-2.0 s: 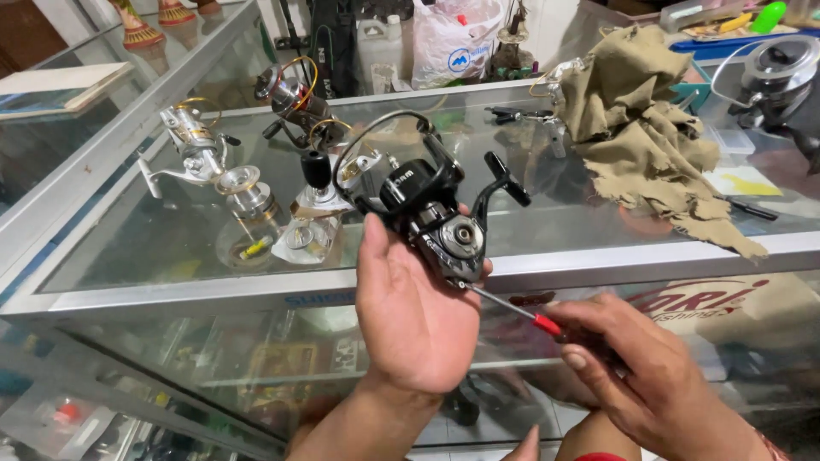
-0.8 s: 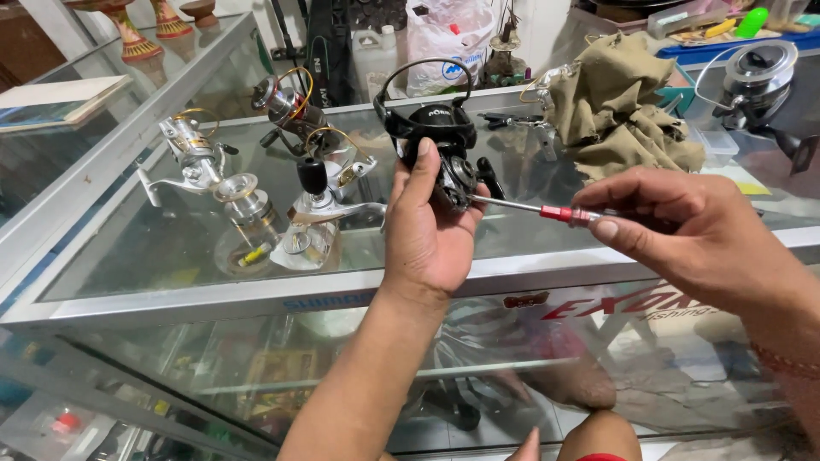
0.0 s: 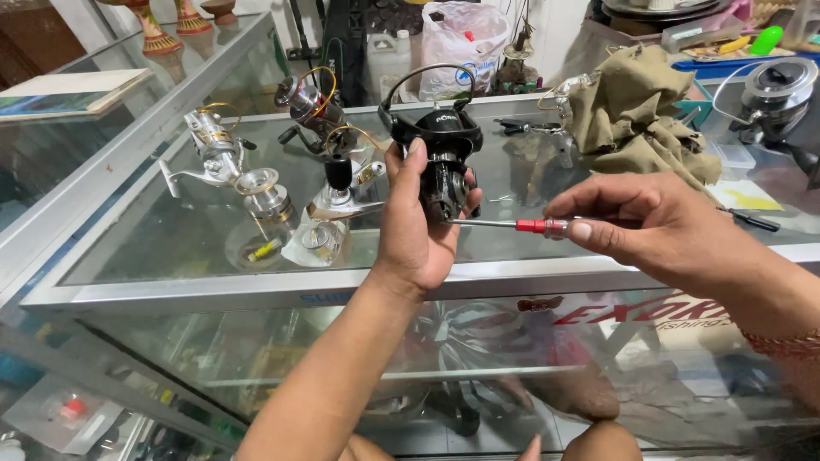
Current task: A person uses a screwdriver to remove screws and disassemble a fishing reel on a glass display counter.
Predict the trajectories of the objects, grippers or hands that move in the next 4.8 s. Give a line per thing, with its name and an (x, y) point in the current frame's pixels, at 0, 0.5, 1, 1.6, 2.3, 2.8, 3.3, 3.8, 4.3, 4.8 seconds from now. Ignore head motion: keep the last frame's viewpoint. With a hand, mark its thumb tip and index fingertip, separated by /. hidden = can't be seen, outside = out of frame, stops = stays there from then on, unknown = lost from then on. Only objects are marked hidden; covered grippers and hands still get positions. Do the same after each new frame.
black spinning fishing reel: (439, 151) (435, 155) (442, 164) (440, 165) (446, 171) (441, 176) (443, 177) (442, 179) stops
red-handled screwdriver: (530, 227) (533, 231) (530, 248) (530, 251) (535, 266) (528, 275) (530, 277) (525, 278) (538, 275) (521, 279)
left hand: (426, 144)/(423, 143) (424, 149)/(416, 147) (434, 158)/(422, 147) (431, 160)/(421, 145) (431, 164)/(428, 151) (395, 177)/(419, 155) (427, 205)/(407, 157) (412, 196)/(410, 150) (439, 211)/(405, 161) (433, 222)/(401, 169)
right hand: (566, 228)/(544, 223) (574, 229)/(549, 227) (569, 247)/(542, 244) (572, 250)/(545, 248) (575, 263)/(520, 263) (558, 292)/(516, 261) (556, 297)/(514, 258) (553, 299)/(512, 262) (570, 289)/(510, 270) (545, 292)/(501, 274)

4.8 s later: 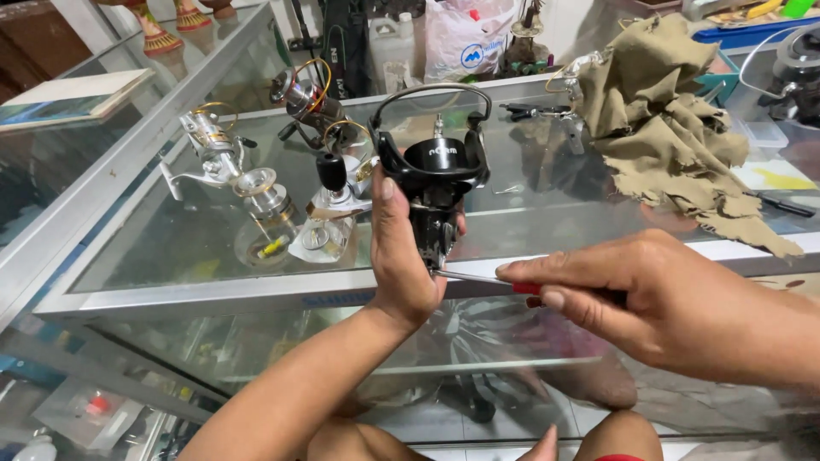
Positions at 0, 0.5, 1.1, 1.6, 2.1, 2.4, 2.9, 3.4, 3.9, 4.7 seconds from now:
black spinning fishing reel: (436, 183) (421, 181) (431, 187) (433, 189) (439, 191) (431, 189) (441, 195) (441, 201) (435, 205) (418, 217)
red-handled screwdriver: (527, 287) (523, 293) (495, 288) (532, 295) (492, 293) (535, 298) (528, 309) (478, 301) (461, 295) (652, 387)
left hand: (432, 226)/(396, 171) (376, 194)/(408, 164) (404, 218)/(399, 168) (389, 196)/(411, 159) (394, 198)/(422, 170) (392, 203)/(412, 162) (399, 204)/(420, 167) (399, 206)/(413, 164) (392, 212)/(412, 174) (376, 212)/(443, 226)
right hand: (553, 301)/(505, 280) (542, 309)/(491, 284) (546, 317)/(492, 288) (551, 314)/(494, 282) (546, 330)/(491, 295) (564, 303)/(489, 275) (547, 321)/(487, 298) (546, 325)/(491, 279) (537, 339)/(469, 297) (650, 392)/(614, 375)

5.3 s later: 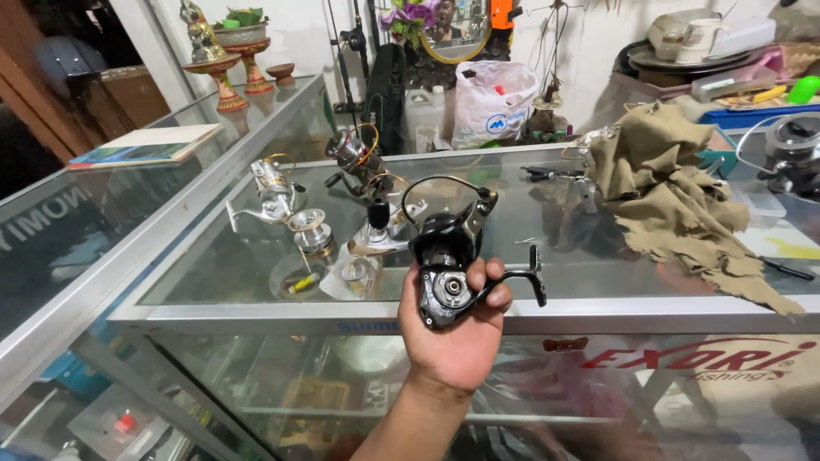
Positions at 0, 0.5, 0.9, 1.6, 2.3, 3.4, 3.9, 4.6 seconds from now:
black spinning fishing reel: (451, 259) (487, 305) (494, 223) (486, 225) (486, 220) (484, 219) (488, 218) (483, 223)
red-handled screwdriver: (651, 396) (643, 363) (612, 206) (588, 209) (578, 208) (586, 207) stops
left hand: (418, 263)/(462, 265) (444, 287)/(517, 294) (456, 211)/(489, 206) (465, 240)/(466, 206) (452, 225)/(470, 199) (462, 231)/(482, 206) (469, 235)/(483, 216) (485, 250)/(478, 203)
right hand: (618, 451)/(600, 415) (609, 364)/(589, 299) (577, 216)/(571, 208) (557, 235)/(548, 207) (556, 231)/(551, 195) (565, 227)/(558, 195) (574, 219)/(559, 195) (562, 230)/(559, 185)

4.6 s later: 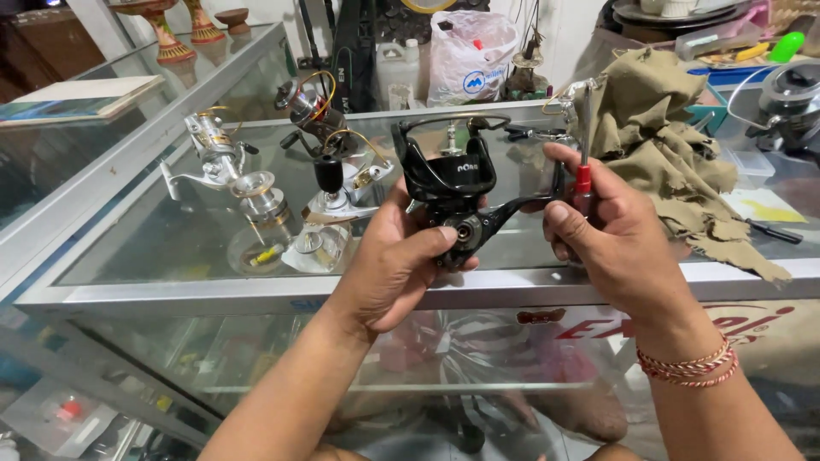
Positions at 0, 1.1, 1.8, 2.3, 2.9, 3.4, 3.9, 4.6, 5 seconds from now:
black spinning fishing reel: (455, 197) (416, 174) (412, 176) (415, 178) (418, 176) (415, 179) stops
red-handled screwdriver: (583, 179) (492, 218) (483, 223) (478, 229) (456, 235) (479, 226) stops
left hand: (456, 232)/(449, 173) (442, 217)/(403, 155) (438, 215)/(418, 169) (441, 219)/(421, 171) (437, 227)/(393, 157) (442, 221)/(393, 161) (438, 226)/(394, 161) stops
right hand: (549, 206)/(546, 150) (533, 241)/(520, 209) (535, 262)/(509, 228) (533, 272)/(501, 236) (544, 275)/(459, 223) (512, 235)/(490, 204) (511, 270)/(508, 214) (518, 255)/(534, 231) (512, 253)/(536, 239)

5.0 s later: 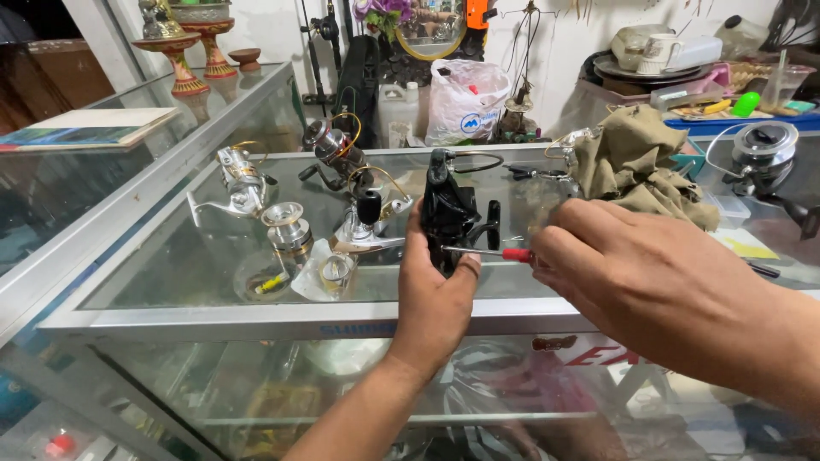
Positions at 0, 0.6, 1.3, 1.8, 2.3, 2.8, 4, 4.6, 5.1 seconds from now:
black spinning fishing reel: (450, 211) (450, 209) (451, 211) (451, 210) (454, 214) (453, 214) (434, 225) stops
red-handled screwdriver: (516, 255) (516, 253) (515, 249) (515, 256) (515, 254) (516, 260) (542, 263) (521, 257) (515, 251)
left hand: (472, 251)/(431, 191) (474, 250)/(430, 193) (473, 250)/(433, 194) (474, 253)/(433, 194) (473, 254)/(431, 197) (473, 255)/(430, 194) (450, 263)/(440, 217) (460, 261)/(439, 213) (460, 258)/(444, 216)
right hand: (545, 273)/(567, 261) (554, 271)/(569, 260) (546, 272)/(560, 252) (546, 287)/(544, 242) (538, 267)/(578, 266) (554, 276)/(563, 268) (587, 286)/(576, 261) (557, 263)/(574, 269) (580, 272)/(562, 251)

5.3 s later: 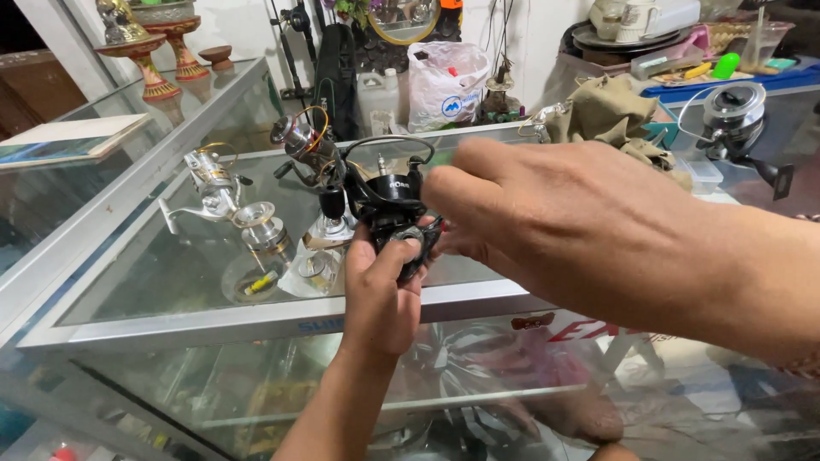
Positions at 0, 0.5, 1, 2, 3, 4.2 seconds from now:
black spinning fishing reel: (391, 210) (390, 212) (395, 215) (396, 214) (401, 222) (466, 307)
red-handled screwdriver: (437, 228) hidden hidden (459, 222) (559, 233) (614, 360)
left hand: (412, 241)/(405, 208) (412, 240)/(404, 203) (414, 241)/(416, 213) (414, 245)/(415, 215) (387, 234)/(410, 213) (425, 305)/(436, 251)
right hand: (446, 249)/(481, 219) (506, 197)/(478, 236) (491, 187)/(485, 213) (483, 214)/(486, 213) (578, 283)/(587, 242) (560, 342)/(554, 337)

